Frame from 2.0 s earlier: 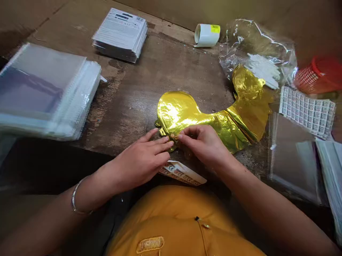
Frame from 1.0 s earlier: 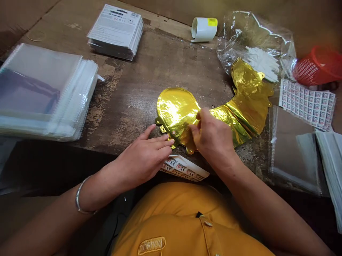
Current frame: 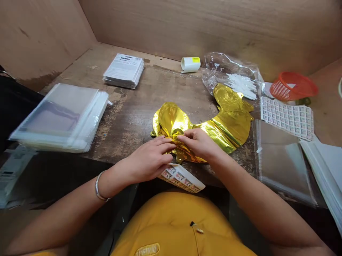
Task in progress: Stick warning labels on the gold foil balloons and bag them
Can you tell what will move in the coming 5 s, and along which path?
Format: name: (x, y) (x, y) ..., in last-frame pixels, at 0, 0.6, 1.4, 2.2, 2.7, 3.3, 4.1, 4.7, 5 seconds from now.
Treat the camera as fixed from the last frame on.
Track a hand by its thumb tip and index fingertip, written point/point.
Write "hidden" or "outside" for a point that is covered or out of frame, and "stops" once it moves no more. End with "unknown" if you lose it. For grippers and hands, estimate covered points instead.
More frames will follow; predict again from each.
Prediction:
sheet of CE warning labels: (181, 178) (181, 178) (187, 174) (193, 188) (200, 192) (191, 182) (199, 172) (192, 187) (184, 186)
gold foil balloon: (214, 132) (213, 129) (232, 109) stops
left hand: (169, 164)/(168, 163) (169, 163)/(168, 164) (165, 166)/(159, 173) (177, 182)/(169, 157) (193, 186)/(193, 166) (172, 181)/(174, 170) (174, 181)/(173, 183) (176, 176)/(170, 178) (162, 168)/(155, 175)
right hand: (176, 136)/(187, 146) (191, 133)/(194, 138) (230, 171)/(220, 165) (216, 182)/(210, 177) (214, 187)/(210, 188) (220, 182)/(227, 167) (226, 183)/(227, 186) (218, 174)/(214, 174) (211, 175)/(213, 182)

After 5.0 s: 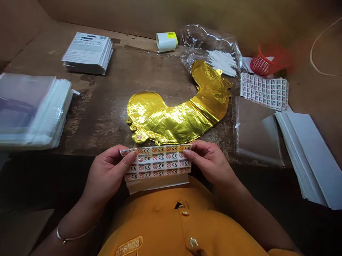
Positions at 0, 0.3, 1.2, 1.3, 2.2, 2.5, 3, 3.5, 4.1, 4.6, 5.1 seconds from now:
sheet of CE warning labels: (158, 166) (159, 163) (145, 172) (145, 171) (141, 174) (140, 175) (141, 175) (118, 154) stops
left hand: (135, 152)/(130, 160) (149, 158)/(148, 137) (155, 156)/(152, 162) (155, 155)/(154, 161) (155, 154)/(152, 161) (154, 155)/(151, 163) (154, 155)/(151, 161) (133, 152)/(135, 157) (134, 151)/(139, 154) (136, 151)/(140, 153) (137, 151)/(140, 153)
right hand: (183, 151)/(186, 159) (173, 154)/(175, 161) (165, 150)/(162, 143) (163, 150)/(160, 148) (161, 153)/(159, 152) (160, 156)/(157, 155) (161, 155)/(157, 154) (157, 122)/(158, 125) (146, 127)/(149, 132) (146, 127)/(148, 131) (148, 127)/(152, 123)

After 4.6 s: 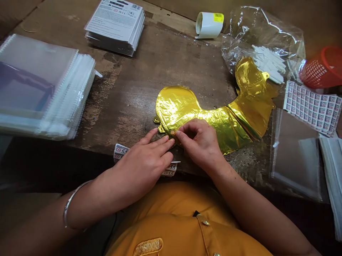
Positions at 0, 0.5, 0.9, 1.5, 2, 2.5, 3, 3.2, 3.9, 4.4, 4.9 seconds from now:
sheet of CE warning labels: (147, 161) (146, 160) (139, 162) (146, 161) (155, 159) (153, 160) (154, 158) (171, 163) (168, 172) (178, 186) (181, 182)
gold foil balloon: (216, 124) (216, 126) (217, 128) (230, 123) (230, 124) (217, 120) (255, 95) (253, 92) stops
left hand: (166, 160)/(167, 161) (167, 160)/(168, 161) (166, 166)/(164, 168) (164, 160)/(161, 164) (173, 157)/(169, 159) (175, 155)/(169, 160) (172, 153)/(169, 157) (180, 157)/(176, 162) (111, 92)/(137, 79) (173, 176)/(171, 164) (177, 176)/(176, 171)
right hand: (178, 131)/(179, 136) (178, 130)/(183, 127) (178, 146)/(172, 137) (185, 126)/(194, 140) (187, 127)/(190, 137) (206, 131)/(199, 130) (293, 87)/(293, 82) (250, 117)/(245, 107) (196, 168)/(195, 170) (200, 175)/(200, 174) (200, 174)/(199, 175)

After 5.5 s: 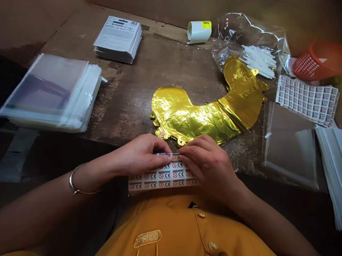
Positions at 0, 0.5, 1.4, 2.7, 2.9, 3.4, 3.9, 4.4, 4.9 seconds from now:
sheet of CE warning labels: (162, 176) (157, 177) (159, 174) (163, 157) (163, 157) (164, 157) (163, 157) (160, 157) (167, 155)
gold foil balloon: (205, 119) (205, 119) (205, 119) (205, 119) (205, 119) (205, 119) (204, 117) (202, 118) (209, 111)
left hand: (174, 160)/(171, 164) (174, 158)/(171, 162) (173, 158)/(168, 163) (157, 147)/(159, 150) (158, 148)/(159, 150) (157, 149)/(158, 151) (156, 148)/(160, 150) (150, 149)/(152, 151) (158, 146)/(157, 149)
right hand: (181, 154)/(180, 154) (185, 161)/(178, 159) (180, 155)/(178, 145) (173, 124)/(173, 129) (171, 124)/(172, 129) (170, 125)/(171, 129) (172, 123)/(177, 116) (171, 135)/(166, 131) (176, 114)/(185, 127)

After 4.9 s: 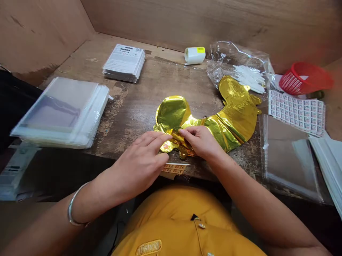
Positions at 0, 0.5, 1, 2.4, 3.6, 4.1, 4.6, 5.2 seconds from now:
sheet of CE warning labels: (171, 170) (175, 171) (174, 173) (165, 186) (163, 183) (161, 187) (167, 176) (169, 174)
gold foil balloon: (209, 128) (209, 129) (236, 109) (238, 103) stops
left hand: (162, 160)/(161, 163) (170, 163)/(167, 164) (172, 160)/(168, 165) (176, 170)/(173, 173) (174, 169)/(171, 172) (175, 169)/(172, 173) (167, 171)/(166, 172) (158, 161)/(159, 165)
right hand: (179, 129)/(187, 141) (187, 146)/(181, 142) (268, 101)/(267, 99) (181, 170)/(177, 167) (179, 167)/(177, 162) (180, 170)/(175, 168) (194, 158)/(193, 159) (177, 137)/(179, 141)

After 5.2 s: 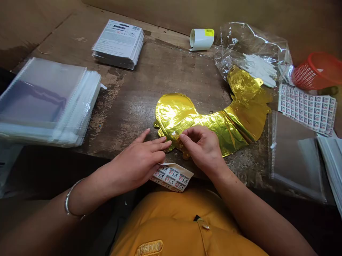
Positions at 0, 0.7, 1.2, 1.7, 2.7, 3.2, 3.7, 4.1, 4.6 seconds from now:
sheet of CE warning labels: (172, 176) (172, 177) (171, 177) (169, 172) (178, 180) (179, 180) (178, 178) stops
gold foil balloon: (212, 126) (212, 126) (216, 126) (214, 128) (222, 126) (213, 122) (250, 98) (250, 95) (249, 93)
left hand: (159, 162)/(161, 166) (158, 162)/(161, 166) (158, 161)/(161, 166) (151, 161)/(153, 164) (173, 160)/(170, 165) (172, 160)/(169, 165) (168, 158)/(167, 163) (169, 159)/(169, 165) (167, 158)/(167, 163)
right hand: (182, 135)/(183, 140) (178, 136)/(178, 140) (192, 130)/(189, 124) (182, 138)/(179, 139) (191, 118)/(196, 131) (211, 126)/(207, 129) (282, 97)/(292, 87) (271, 75)/(300, 54) (290, 58)/(290, 56)

